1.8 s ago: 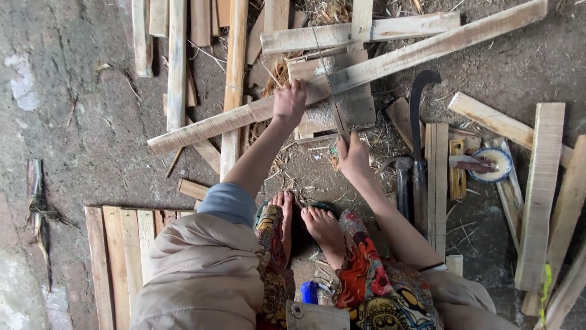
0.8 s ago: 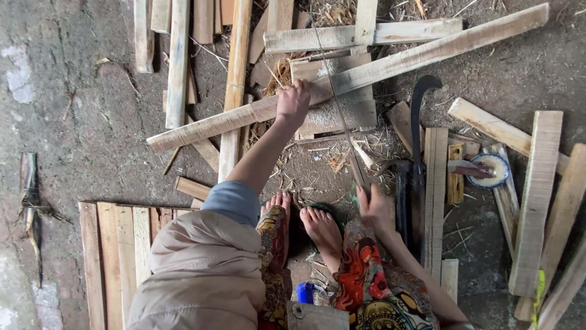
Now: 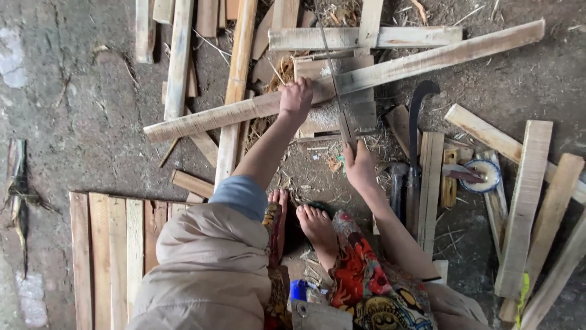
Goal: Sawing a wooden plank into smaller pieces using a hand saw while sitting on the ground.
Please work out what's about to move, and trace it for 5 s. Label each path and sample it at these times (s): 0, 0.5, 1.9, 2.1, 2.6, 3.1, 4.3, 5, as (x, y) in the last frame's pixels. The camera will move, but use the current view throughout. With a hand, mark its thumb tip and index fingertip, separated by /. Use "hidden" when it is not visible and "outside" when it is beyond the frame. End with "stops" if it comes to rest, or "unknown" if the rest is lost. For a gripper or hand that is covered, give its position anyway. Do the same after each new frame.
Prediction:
hand saw: (339, 101) (339, 101) (344, 113) (343, 107) (337, 93) (339, 93) (340, 91) (355, 101)
right hand: (342, 145)/(347, 154) (344, 147)/(345, 156) (345, 169)/(352, 176) (348, 157)/(350, 165) (342, 146)/(345, 153) (341, 141)/(345, 148) (342, 143)/(345, 145) (372, 160)/(367, 166)

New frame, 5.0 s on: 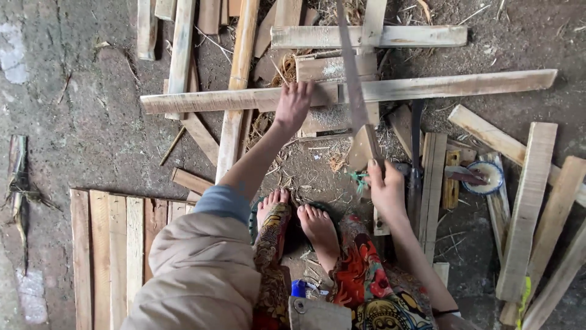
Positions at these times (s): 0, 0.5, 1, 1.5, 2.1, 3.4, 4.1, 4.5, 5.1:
long wooden plank: (349, 93) (347, 90) (347, 90) (347, 90) (347, 90) (337, 76) (345, 74) (343, 80) (345, 80)
hand saw: (357, 103) (354, 106) (356, 110) (349, 112) (350, 113) (345, 105) (344, 106) stops
short wooden block: (295, 96) (286, 98) (287, 93) (288, 85) (287, 99) (284, 103) (278, 91) (279, 88) (289, 88)
left hand: (303, 98)/(310, 83) (291, 108)/(299, 84) (287, 103)/(297, 76) (293, 96)/(294, 78) (292, 112)/(300, 90) (301, 114)/(291, 83) (274, 101)/(292, 79) (280, 98)/(291, 74) (296, 98)/(305, 68)
right hand: (374, 162)/(368, 168) (360, 179)/(361, 187) (364, 184)/(365, 196) (359, 183)/(361, 196) (354, 186)/(360, 191) (350, 165)/(356, 173) (348, 167)/(349, 175) (341, 173)/(346, 178) (346, 173)/(347, 178)

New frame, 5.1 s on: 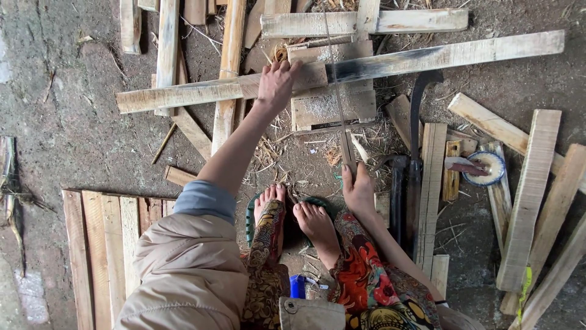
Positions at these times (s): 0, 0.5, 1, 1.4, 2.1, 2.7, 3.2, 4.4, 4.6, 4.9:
hand saw: (339, 101) (339, 98) (336, 103) (333, 103) (334, 105) (332, 103) (333, 104) (331, 92) (337, 116) (329, 90)
left hand: (292, 91)/(300, 59) (297, 94)/(298, 57) (286, 87)/(297, 64) (289, 86)/(298, 64) (292, 81)/(296, 72) stops
right hand: (345, 169)/(346, 174) (344, 168)/(346, 174) (343, 170)/(344, 174) (340, 173)/(342, 175) (337, 170)/(342, 174) (330, 170)/(337, 176) (334, 170)/(340, 174) (333, 149)/(336, 159) (349, 189)/(351, 197) (330, 143)/(331, 154)

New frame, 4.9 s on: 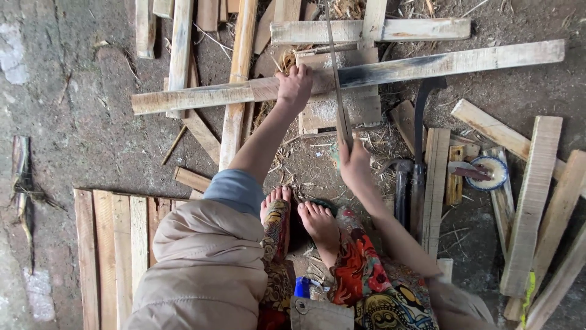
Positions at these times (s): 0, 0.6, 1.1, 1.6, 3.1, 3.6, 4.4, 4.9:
hand saw: (338, 92) (344, 107) (340, 97) (341, 94) (341, 94) (341, 99) (339, 92) (341, 109)
right hand: (338, 143)/(338, 153) (349, 173)/(352, 179) (340, 142)/(343, 150) (336, 139)/(342, 148) (337, 139)/(342, 148) (340, 147)/(344, 156) (340, 145)/(341, 154) (341, 175)/(348, 174)

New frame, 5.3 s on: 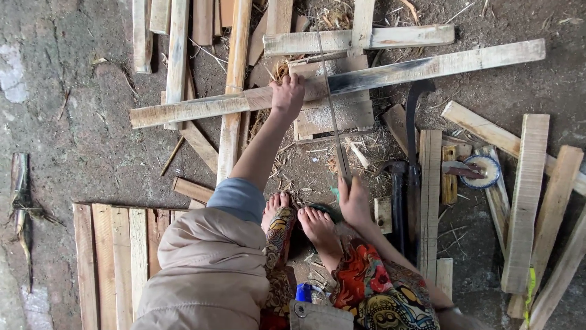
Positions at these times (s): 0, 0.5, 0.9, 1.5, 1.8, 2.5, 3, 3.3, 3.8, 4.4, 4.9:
hand saw: (333, 116) (331, 109) (329, 93) (339, 118) (357, 112) (380, 139) (476, 168) (462, 174) (465, 163) (457, 169) (457, 169)
short wooden block: (286, 93) (286, 95) (286, 94) (283, 95) (279, 116) (314, 159) (339, 172) stops
left hand: (296, 92)/(299, 82) (296, 93)/(299, 84) (295, 90)/(298, 82) (292, 97)/(297, 84) (284, 122)/(292, 103) (320, 169)/(315, 140) (287, 166)/(287, 152) (279, 165)/(280, 152) (274, 160)/(273, 148) (262, 155)/(263, 147) (216, 117)/(217, 119)
right hand: (333, 181)/(339, 186) (334, 157)/(335, 164) (329, 139)/(330, 148) (351, 187)/(351, 199) (357, 184)/(357, 194) (299, 216)/(304, 209) (295, 216)/(302, 208) (363, 218)/(375, 214) (400, 206)/(406, 197) (356, 187)/(356, 178) (342, 192)/(343, 184)

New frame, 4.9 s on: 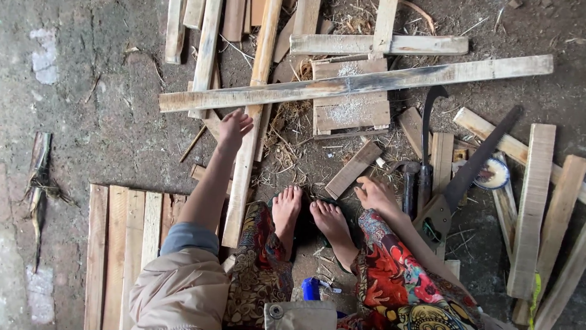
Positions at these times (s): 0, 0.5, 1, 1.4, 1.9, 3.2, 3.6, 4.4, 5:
long wooden plank: (356, 84) (357, 85) (343, 81) (335, 78) (330, 66) (332, 94) (331, 91) (367, 94) (364, 96)
left hand: (241, 110)/(241, 112) (242, 92)/(248, 108) (228, 77)/(240, 84) (226, 70)/(240, 74) (234, 50)/(239, 51) (238, 95)/(245, 76) (214, 84)/(231, 70) (236, 108)/(242, 122) (240, 116)/(233, 127)
right hand: (356, 189)/(357, 182) (353, 193)/(352, 186) (349, 195)/(346, 187) (348, 197)/(345, 189) (350, 175)/(343, 169) (401, 91)/(390, 97) (380, 87)/(368, 97) (444, 189)/(445, 180) (427, 219)/(451, 224)

